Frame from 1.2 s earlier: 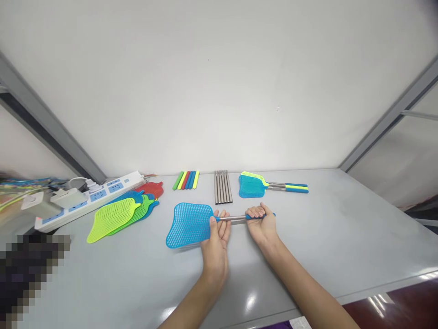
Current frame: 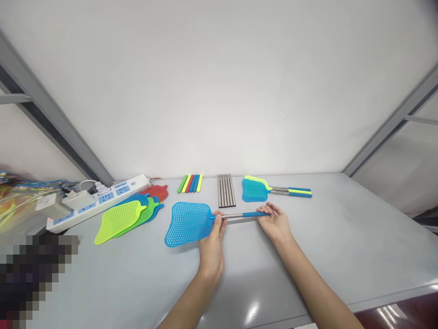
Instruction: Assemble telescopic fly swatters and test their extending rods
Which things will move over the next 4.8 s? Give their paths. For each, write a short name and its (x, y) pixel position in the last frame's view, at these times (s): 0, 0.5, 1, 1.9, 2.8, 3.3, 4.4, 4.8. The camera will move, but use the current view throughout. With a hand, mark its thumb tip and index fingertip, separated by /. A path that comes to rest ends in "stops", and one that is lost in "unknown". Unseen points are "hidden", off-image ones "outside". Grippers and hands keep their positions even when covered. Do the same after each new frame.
blue fly swatter with metal rod: (218, 217) (219, 215) (223, 214) (227, 210) (233, 211) (243, 203) (248, 204) (249, 201)
right hand: (269, 205)/(273, 206) (258, 203)/(262, 198) (240, 213)/(234, 212) (244, 208)/(239, 208) (248, 205)/(244, 209) (260, 198)/(255, 200) (261, 198)/(260, 203) (264, 196)/(260, 197)

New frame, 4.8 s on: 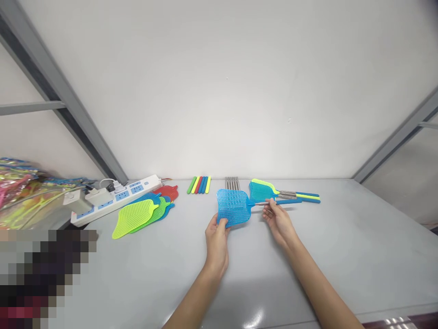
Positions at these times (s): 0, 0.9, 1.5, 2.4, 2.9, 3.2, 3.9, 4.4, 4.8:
blue fly swatter with metal rod: (258, 204) (283, 190) (282, 192) (282, 202) (283, 199) (284, 192) stops
left hand: (229, 219)/(231, 213) (226, 225)/(227, 219) (226, 229)/(228, 223) (228, 230)/(229, 223) (229, 231)/(229, 224) (229, 231)/(230, 224) (228, 230)/(229, 223) (225, 211)/(230, 207) (202, 184)/(204, 181)
right hand: (272, 199)/(268, 200) (297, 189)/(294, 189) (292, 192)/(291, 193) (289, 196)/(290, 198) (284, 201)/(282, 202) (286, 194)/(283, 194) (283, 191)/(283, 184) (244, 202)/(244, 203) (255, 198)/(252, 198)

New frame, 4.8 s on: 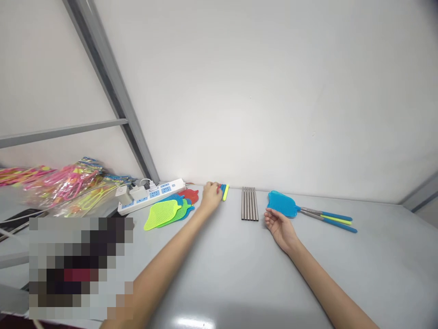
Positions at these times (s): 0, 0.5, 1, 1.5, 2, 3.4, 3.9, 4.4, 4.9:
red handle grip: (217, 191) (217, 191) (217, 193) (212, 189) (232, 216) (242, 222) (268, 210) stops
left hand: (220, 191)/(223, 188) (215, 204)/(218, 197) (214, 202)/(212, 205) (206, 199)/(204, 202) (231, 226)/(235, 218) (200, 210)/(196, 203) (203, 207)/(200, 201) (240, 231)/(243, 214) (239, 227)/(240, 216)
right hand: (273, 211)/(269, 210) (272, 210)/(268, 209) (272, 209)/(267, 209) (272, 209)/(267, 210) (254, 225)/(241, 218) (249, 232)/(243, 218) (263, 216)/(262, 214) (262, 215)/(260, 211) (261, 216)/(257, 214)

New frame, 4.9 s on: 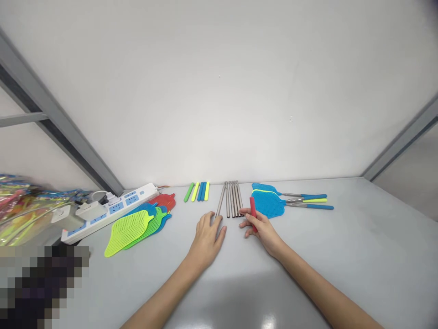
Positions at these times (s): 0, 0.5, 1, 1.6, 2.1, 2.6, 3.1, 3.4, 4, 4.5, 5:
red handle grip: (253, 213) (255, 210) (240, 223) (243, 226) stops
telescopic metal rod: (221, 199) (216, 203) (208, 205) (216, 201) (251, 214) (245, 224) (245, 224) (245, 224) (244, 223) (255, 214) (254, 211)
red swatter head: (163, 201) (163, 201) (163, 201) (163, 201) (163, 201) (163, 201) (162, 200) (166, 195) (205, 203) (210, 216) (211, 233)
left hand: (224, 229)/(224, 217) (217, 222)/(221, 217) (204, 216)/(206, 208) (207, 225)/(212, 211) (227, 242)/(235, 222) (180, 212)/(179, 207) (183, 212)/(177, 205) (186, 209)/(185, 200) (197, 222)/(208, 207) (209, 233)/(220, 219) (218, 241)/(224, 238)
right hand: (246, 214)/(242, 211) (254, 209)/(245, 207) (248, 221)/(240, 217) (251, 212)/(243, 206) (255, 209)/(247, 216) (247, 216)/(239, 226) (247, 216)/(239, 226) (247, 216)/(239, 226) (246, 217)/(235, 225) (257, 214)/(245, 207) (255, 211)/(245, 207)

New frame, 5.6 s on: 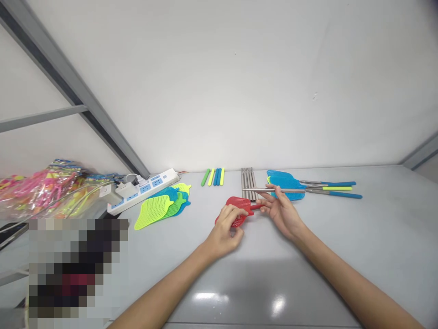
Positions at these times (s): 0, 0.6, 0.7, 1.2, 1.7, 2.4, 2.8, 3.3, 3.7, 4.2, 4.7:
telescopic metal rod: (274, 190) (276, 191) (277, 191) (280, 187) (283, 187) (282, 189) (280, 192) (280, 193) (282, 192) (289, 198) (290, 197)
red swatter head: (235, 210) (241, 199) (241, 199) (243, 200) (242, 199) (237, 198) (232, 199) (232, 204) (234, 206) (242, 212) (244, 213)
left hand: (236, 228)/(249, 217) (233, 215)/(231, 196) (233, 215)/(232, 197) (234, 215)/(233, 197) (234, 213)/(235, 197) (227, 203)/(221, 190) (214, 200)/(210, 192) (217, 199)/(219, 194) (221, 200)/(228, 199) (228, 204)/(236, 204) (236, 207)/(244, 204)
right hand: (278, 188)/(268, 186) (284, 186)/(272, 188) (285, 186)/(273, 188) (286, 184)/(277, 184) (288, 183)/(279, 183) (280, 187)/(274, 187) (278, 189)/(271, 190) (281, 189)/(273, 193) (284, 189)/(278, 192) (289, 187)/(281, 196) (293, 184)/(283, 191)

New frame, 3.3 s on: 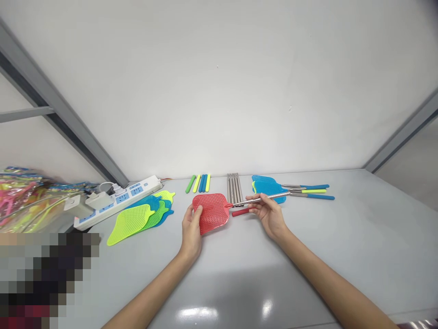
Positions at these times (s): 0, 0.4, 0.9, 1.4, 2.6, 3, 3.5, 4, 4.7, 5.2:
telescopic metal rod: (262, 198) (263, 198) (270, 203) (271, 202) (269, 205) (267, 205) (268, 206) (269, 206) stops
red swatter head: (211, 213) (213, 215) (219, 220) (221, 222) (220, 226) (218, 227) (219, 227) (223, 231) stops
left hand: (201, 208)/(203, 202) (205, 208)/(212, 207) (212, 212)/(220, 212) (219, 214)/(228, 211) (214, 216)/(227, 212) (214, 215)/(228, 212) (215, 215)/(227, 213) (225, 222)/(235, 215) stops
right hand: (263, 194)/(255, 198) (266, 194)/(260, 198) (270, 192)/(264, 201) (274, 189)/(265, 197) (270, 193)/(263, 200) (269, 195)/(262, 203) (269, 196)/(262, 203) (270, 195)/(266, 203) stops

